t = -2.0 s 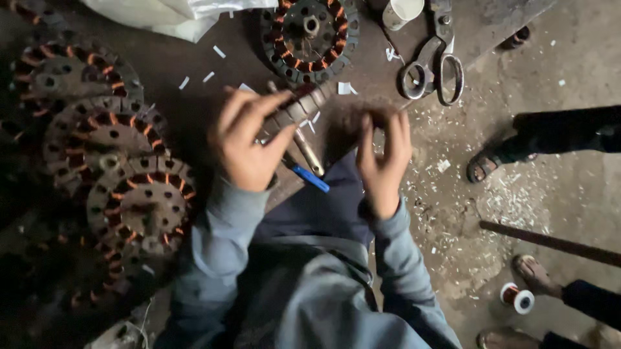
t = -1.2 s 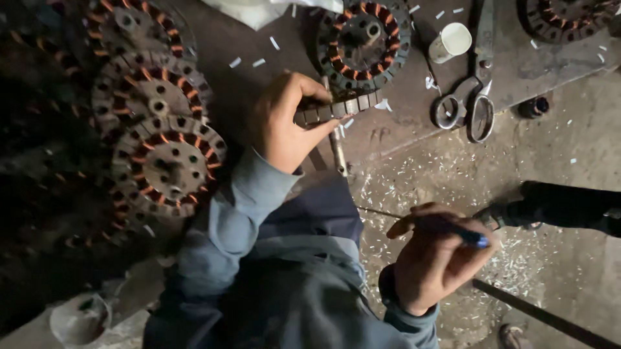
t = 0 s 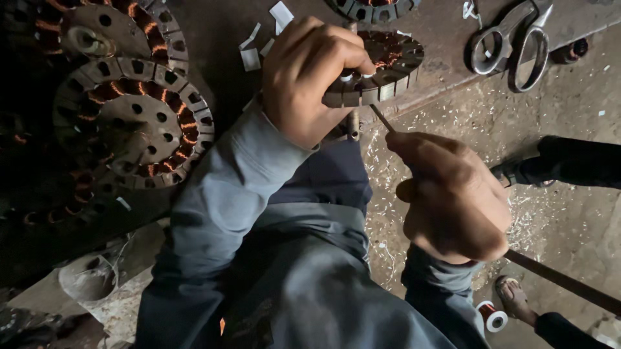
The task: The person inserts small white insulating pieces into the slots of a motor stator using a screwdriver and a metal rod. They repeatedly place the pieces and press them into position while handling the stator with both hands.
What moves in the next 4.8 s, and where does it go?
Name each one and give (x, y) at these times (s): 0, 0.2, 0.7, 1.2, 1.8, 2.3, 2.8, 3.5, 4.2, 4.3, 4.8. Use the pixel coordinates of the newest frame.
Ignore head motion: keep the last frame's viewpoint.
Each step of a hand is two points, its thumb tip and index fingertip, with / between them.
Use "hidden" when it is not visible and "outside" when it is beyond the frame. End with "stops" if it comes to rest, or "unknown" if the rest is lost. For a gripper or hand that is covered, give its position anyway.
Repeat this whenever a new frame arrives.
motor stator with copper windings and shaft: (372, 70) (373, 70) (373, 72) (374, 71) (368, 71) (361, 73) (357, 72) (350, 72) stops
blue-handled screwdriver: (400, 139) (406, 143) (417, 168) (416, 163) (468, 161) (469, 138) (452, 125) (500, 112) (401, 153) (428, 148) (578, 119)
left hand: (370, 74)/(360, 61) (368, 78)/(356, 65) (359, 98)/(359, 66) (359, 96)/(365, 66) (353, 96)/(360, 67) (373, 96)/(379, 54) (365, 95)/(365, 65) (359, 94)/(354, 65) (361, 98)/(348, 67) (360, 102)/(344, 67) (359, 101)/(351, 66)
right hand: (413, 162)/(428, 161) (420, 169)/(446, 162) (425, 171)/(460, 202) (418, 163)/(454, 178) (483, 171)/(519, 173) (462, 145)/(519, 127) (464, 132)/(491, 127) (513, 121)/(574, 105) (376, 163)/(388, 161) (362, 160)/(368, 157) (564, 126)/(603, 127)

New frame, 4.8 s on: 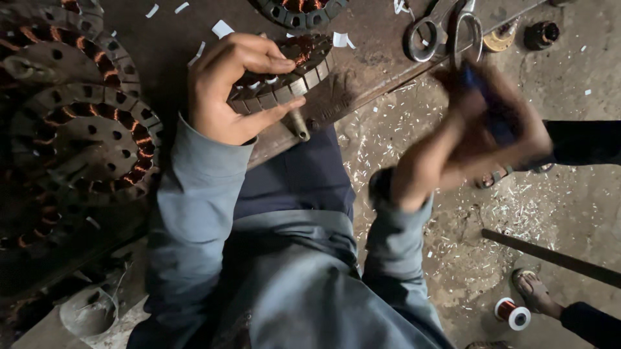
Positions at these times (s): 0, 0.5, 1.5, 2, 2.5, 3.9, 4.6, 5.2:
blue-handled screwdriver: (474, 83) (381, 11) (366, 23) stops
left hand: (298, 99)/(280, 67) (290, 97)/(274, 66) (283, 101)/(273, 63) (282, 96)/(272, 60) (281, 100)/(278, 62) (280, 98)/(281, 62) (280, 93)/(280, 59) (279, 99)/(281, 66)
right hand: (474, 94)/(507, 89) (378, 65)/(357, 33) (338, 99)/(352, 82) (320, 101)/(321, 93) (316, 99)/(318, 100) (315, 97)/(312, 93) (307, 116)/(299, 100) (308, 123)/(300, 104)

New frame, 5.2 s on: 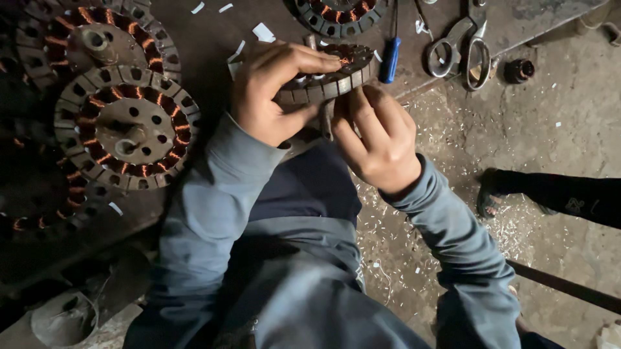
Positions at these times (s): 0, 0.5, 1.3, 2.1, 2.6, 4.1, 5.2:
left hand: (317, 99)/(328, 67) (318, 99)/(330, 67) (329, 105)/(336, 66) (338, 111)/(335, 68) (332, 112)/(331, 70) (320, 112)/(313, 66) (256, 101)/(266, 60)
right hand: (342, 125)/(340, 105) (332, 117)/(335, 99) (333, 113)/(342, 104) (334, 122)/(355, 67) (333, 113)/(354, 68) (322, 119)/(350, 62) (368, 86)/(372, 63)

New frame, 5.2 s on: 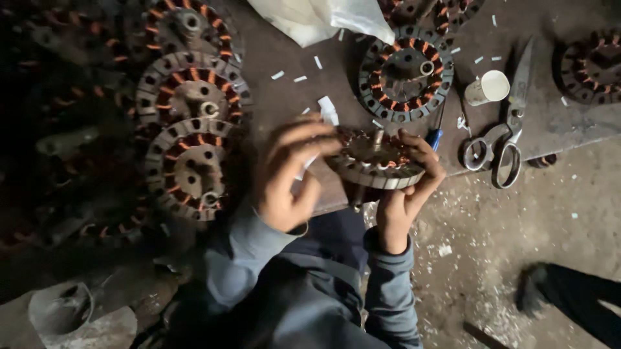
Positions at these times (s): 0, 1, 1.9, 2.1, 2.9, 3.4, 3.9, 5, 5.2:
large metal scissors: (512, 122) (520, 118) (488, 258) (436, 242) (331, 234) (331, 241) (512, 164) (538, 135) (538, 135)
small white insulating piece: hidden (313, 123) (278, 204) (283, 204) (329, 214) (326, 221) (320, 208) (364, 214) (368, 210)
left hand: (309, 169)/(328, 143) (292, 129)/(310, 120) (276, 212)/(280, 211) (283, 210)/(275, 188) (310, 224)/(313, 207) (309, 232)/(311, 219) (314, 218)/(316, 199) (355, 222)/(361, 206) (356, 225)/(362, 208)
right hand: (407, 174)/(414, 152) (492, 148)/(517, 145) (423, 263)/(430, 238) (376, 291)/(377, 250) (303, 267)/(330, 243) (317, 254)/(340, 256) (465, 192)/(472, 192) (451, 192)/(493, 181) (383, 251)/(388, 232)

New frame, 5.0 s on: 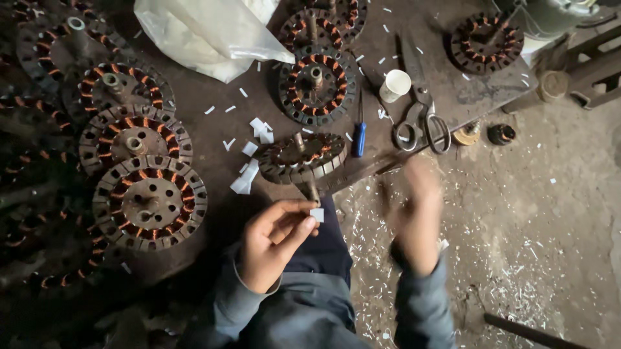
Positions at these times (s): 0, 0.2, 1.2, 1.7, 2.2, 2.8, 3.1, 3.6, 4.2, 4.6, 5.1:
motor stator with copper windings and shaft: (303, 158) (303, 158) (311, 164) stops
small white insulating piece: (316, 215) (318, 211) (328, 180) (327, 180) (329, 181) hidden hidden hidden hidden hidden hidden
left hand: (309, 225)/(313, 209) (310, 227)/(314, 211) (306, 185)/(312, 155) (307, 184)/(309, 159) (308, 186)/(311, 162) (303, 188)/(311, 163) (297, 191)/(311, 162) (306, 184)/(314, 158) (298, 190)/(312, 158) (298, 188)/(314, 156) (294, 191)/(314, 155)
right hand: (380, 174)/(406, 154) (337, 243)/(331, 222) (337, 185)/(341, 182) (338, 179)/(345, 182) (334, 183)/(344, 185) (330, 185)/(331, 189) (325, 189)/(323, 187) (329, 193)/(328, 183) (339, 189)/(332, 180) (332, 198)/(331, 184) (330, 191)/(333, 192)

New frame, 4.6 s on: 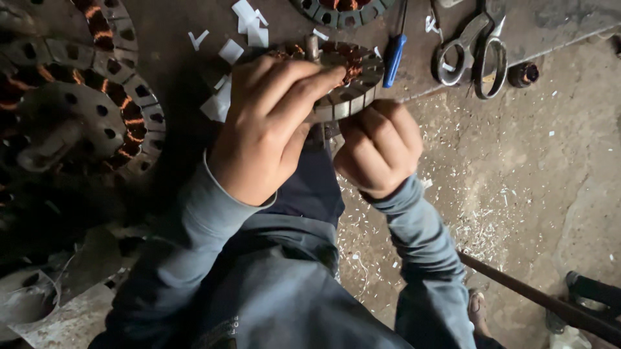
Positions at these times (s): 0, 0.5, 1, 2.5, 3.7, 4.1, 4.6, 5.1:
motor stator with copper windings and shaft: (330, 82) (327, 81) (324, 86) (293, 79) (296, 73) (295, 73) (293, 72) (290, 68)
left hand: (301, 114)/(333, 71) (295, 118)/(332, 68) (302, 124)/(328, 75) (292, 100)/(289, 53) (278, 100)/(294, 57) (277, 100)/(291, 59) (289, 95)/(293, 62) (298, 101)/(282, 64)
right hand: (342, 132)/(346, 115) (341, 122)/(346, 125) (331, 116)/(336, 125) (292, 111)/(326, 63) (313, 112)/(352, 44) (312, 111)/(343, 50) (302, 108)/(338, 35) (391, 63)/(404, 63)

